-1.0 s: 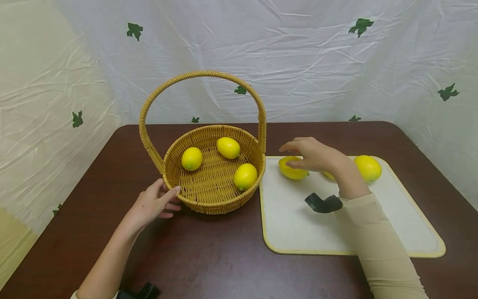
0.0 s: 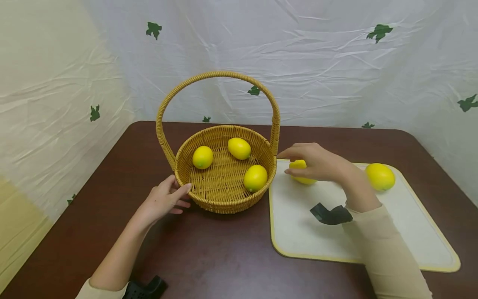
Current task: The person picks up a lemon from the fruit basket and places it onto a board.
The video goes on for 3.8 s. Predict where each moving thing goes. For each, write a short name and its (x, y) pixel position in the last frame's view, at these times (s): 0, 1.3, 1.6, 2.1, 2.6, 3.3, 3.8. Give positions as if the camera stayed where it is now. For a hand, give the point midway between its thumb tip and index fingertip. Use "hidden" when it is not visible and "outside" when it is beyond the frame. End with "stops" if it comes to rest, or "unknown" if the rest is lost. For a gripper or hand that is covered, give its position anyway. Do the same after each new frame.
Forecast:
yellow lemon: (239, 149) (239, 149) (239, 149) (239, 149) (237, 153) (230, 160) (215, 153)
right hand: (289, 165) (219, 146) (228, 148) (238, 151) (239, 157) (230, 164) (217, 155)

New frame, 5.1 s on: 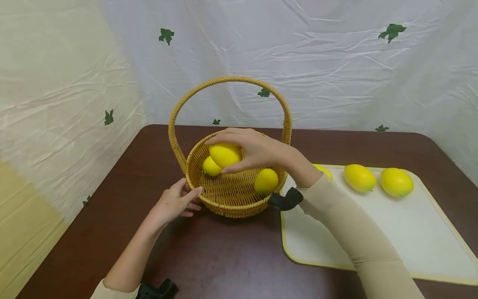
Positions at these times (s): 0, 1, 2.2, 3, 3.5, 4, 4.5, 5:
yellow lemon: (226, 154) (350, 177) (418, 200) (406, 207) stops
right hand: (224, 158) (343, 179) (403, 199) (393, 207) (398, 201) (400, 191) (403, 190) (398, 192)

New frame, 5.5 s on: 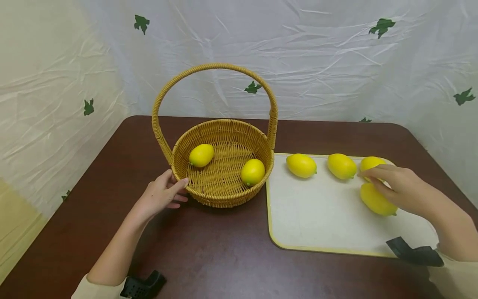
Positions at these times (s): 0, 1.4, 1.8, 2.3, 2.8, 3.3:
yellow lemon: (253, 172) (253, 172) (253, 172) (243, 175) (242, 174) (235, 166)
right hand: (370, 182) (252, 164) (251, 170) (243, 178) (243, 177) (235, 167)

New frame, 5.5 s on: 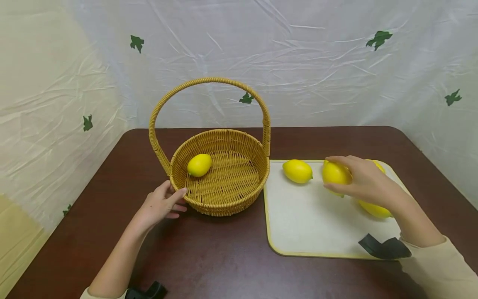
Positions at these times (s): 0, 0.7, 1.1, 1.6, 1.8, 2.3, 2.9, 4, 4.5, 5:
yellow lemon: (337, 175) (339, 192) (338, 194) (337, 192) (337, 192) (338, 191) (335, 193) stops
right hand: (331, 172) (334, 187) (334, 188) (334, 188) (333, 186) (333, 184) (331, 181) (264, 168) (224, 147) (204, 145)

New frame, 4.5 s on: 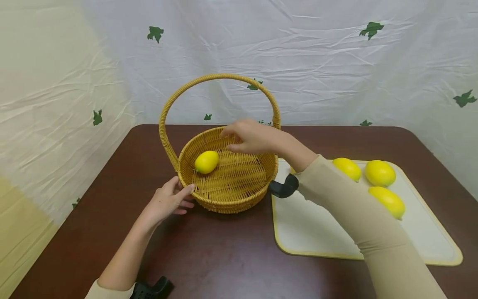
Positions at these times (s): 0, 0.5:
right hand: (232, 145) (212, 142)

